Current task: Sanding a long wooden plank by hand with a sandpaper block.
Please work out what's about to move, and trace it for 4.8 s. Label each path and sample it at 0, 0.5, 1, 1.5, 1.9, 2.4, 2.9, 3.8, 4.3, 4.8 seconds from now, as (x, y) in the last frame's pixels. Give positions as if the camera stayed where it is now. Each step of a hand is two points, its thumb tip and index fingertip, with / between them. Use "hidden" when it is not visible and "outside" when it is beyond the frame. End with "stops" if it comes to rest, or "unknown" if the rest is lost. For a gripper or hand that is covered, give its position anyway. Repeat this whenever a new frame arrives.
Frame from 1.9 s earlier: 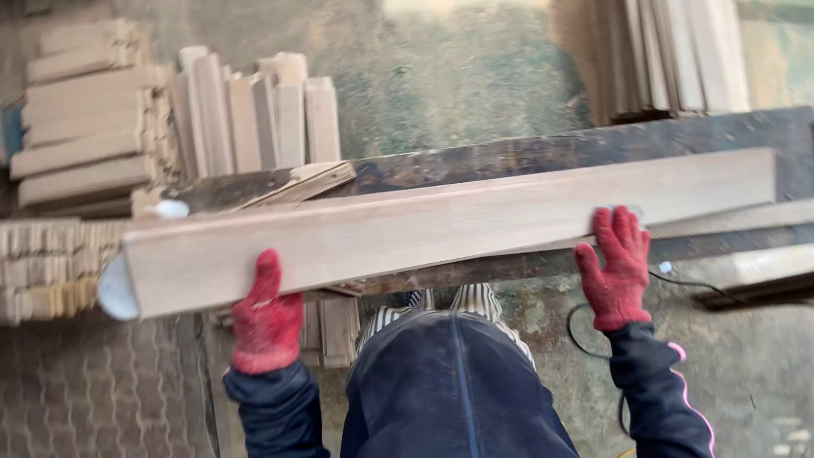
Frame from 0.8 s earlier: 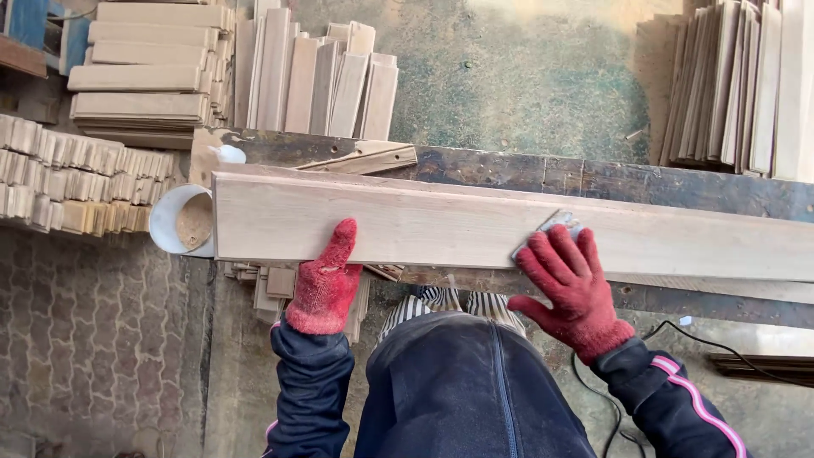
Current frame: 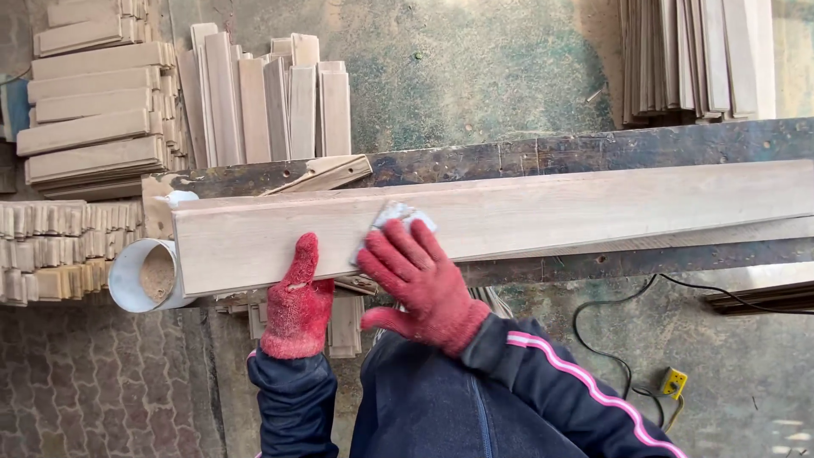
long pale wooden plank: (502, 219) (508, 210) (511, 204) (494, 216) (495, 218) (526, 208) (517, 204) (542, 201) (460, 206) (510, 211)
small grey sandpaper block: (396, 233) (417, 225) (465, 214) (565, 185) (636, 179) (487, 177) (450, 196) (421, 230) (534, 213) (651, 197)
left hand: (327, 265)/(313, 236) (341, 266)/(328, 229) (336, 242)/(325, 221) (331, 253)/(326, 244) (333, 270)/(323, 253) (343, 272)/(321, 240) (339, 251)/(335, 238) (358, 253)/(349, 226) (307, 238)/(310, 235) unknown
right hand: (372, 325)/(373, 251) (378, 301)/(388, 245) (412, 287)/(429, 226) (516, 226)/(535, 182) (596, 193)/(614, 163) (449, 234)/(462, 178) (426, 263)/(433, 200) (377, 308)/(395, 227) (484, 255)/(519, 198) (616, 222)/(644, 187)

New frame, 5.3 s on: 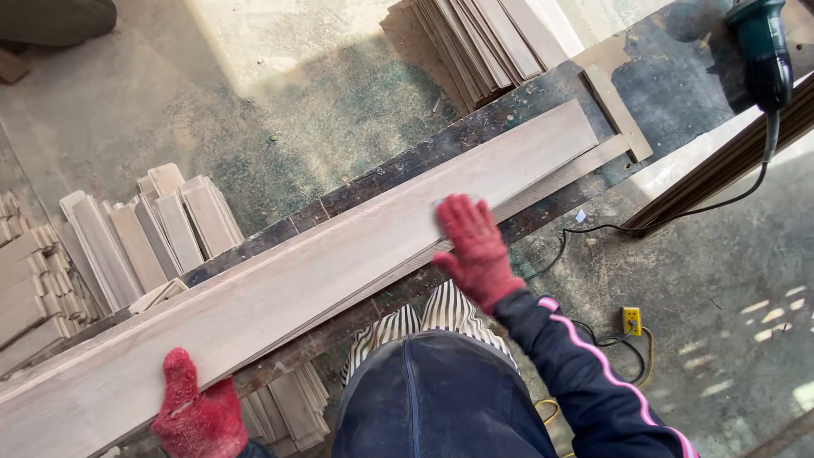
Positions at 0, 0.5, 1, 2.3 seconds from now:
long pale wooden plank: (324, 267) (329, 256) (311, 258) (303, 290)
small grey sandpaper block: (455, 212) (439, 208) (336, 232) (432, 181)
left hand: (176, 364)/(177, 357) (226, 342)/(212, 331) (191, 344)/(186, 340) (262, 362)/(245, 331)
right hand: (428, 264)/(434, 210) (416, 267)/(418, 211) (335, 307)/(317, 243) (413, 217)/(413, 179)

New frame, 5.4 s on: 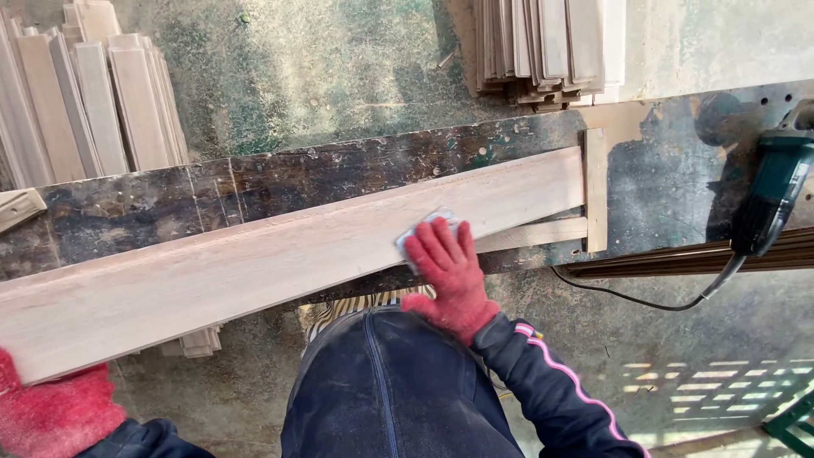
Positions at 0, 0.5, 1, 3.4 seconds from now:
small grey sandpaper block: (427, 237) (461, 217) (434, 240) hidden
right hand: (396, 310)/(402, 236) (426, 296)/(434, 226) (411, 304)/(416, 236) (349, 265)/(349, 267)

